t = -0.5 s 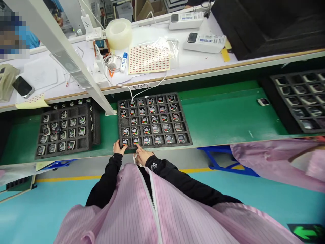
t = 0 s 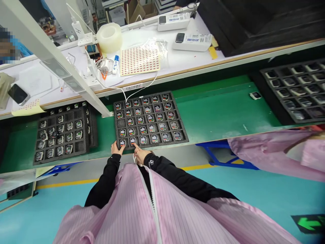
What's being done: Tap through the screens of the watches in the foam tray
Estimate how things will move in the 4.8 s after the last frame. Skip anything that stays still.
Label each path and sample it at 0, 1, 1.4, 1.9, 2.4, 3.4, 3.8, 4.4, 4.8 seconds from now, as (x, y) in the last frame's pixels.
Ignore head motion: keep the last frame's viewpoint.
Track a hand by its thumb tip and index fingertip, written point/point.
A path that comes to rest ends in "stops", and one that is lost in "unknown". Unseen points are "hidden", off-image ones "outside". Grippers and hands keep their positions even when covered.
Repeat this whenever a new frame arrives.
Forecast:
left hand: (123, 146)/(116, 141) (120, 142)/(116, 140) (118, 141)/(116, 140) stops
right hand: (137, 156)/(135, 154) (146, 154)/(144, 150) (152, 149)/(151, 147) (149, 151)/(148, 148) (154, 147)/(153, 145) (174, 143)/(175, 141) (164, 146)/(164, 142) (172, 132)/(172, 128) (165, 134)/(164, 133)

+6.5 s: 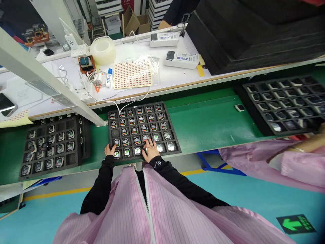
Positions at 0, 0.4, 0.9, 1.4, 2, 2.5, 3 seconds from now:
right hand: (143, 151)/(143, 150) (139, 154)/(137, 151) (133, 157)/(129, 154) (133, 157)/(128, 153) (128, 147)/(125, 144) (135, 146)/(135, 143) (143, 142)/(143, 139)

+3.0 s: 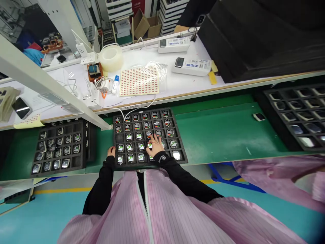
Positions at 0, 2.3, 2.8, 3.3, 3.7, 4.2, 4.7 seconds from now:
black foam tray of watches: (149, 138) (149, 138) (146, 138) (150, 146) stops
right hand: (148, 149)/(148, 146) (169, 133)/(172, 128) (177, 137)/(179, 137) (184, 148)/(186, 146) (154, 145)/(157, 133) (144, 145)/(146, 134) (134, 148)/(135, 136)

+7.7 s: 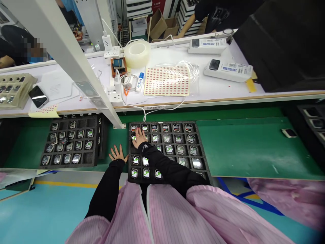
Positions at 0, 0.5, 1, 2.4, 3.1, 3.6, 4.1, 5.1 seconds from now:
right hand: (134, 141)/(136, 129) (151, 137)/(157, 127) (159, 135)/(167, 127) (186, 134)/(195, 128) (173, 135)/(179, 126) (206, 158)/(210, 153) (208, 178)/(205, 176) (175, 171)/(171, 174)

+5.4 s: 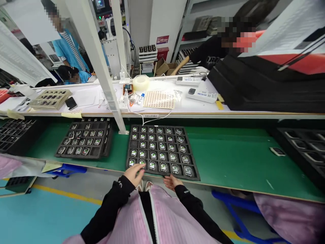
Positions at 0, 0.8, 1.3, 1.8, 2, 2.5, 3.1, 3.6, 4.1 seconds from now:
square smartwatch body: (132, 163) (132, 163) (132, 163) (133, 160) (134, 160) (135, 160) (142, 131) (165, 127) (174, 135)
square smartwatch body: (188, 171) (188, 171) (188, 171) (190, 166) (190, 165) (180, 152) (157, 121) (184, 112) (204, 123)
right hand: (167, 172)/(164, 175) (165, 172)/(164, 174) (179, 167)/(175, 171) (186, 162)/(188, 164) (185, 163)/(187, 164) (181, 153)/(175, 153) (158, 129)/(155, 131) (170, 129)/(168, 126) (186, 135)/(180, 132)

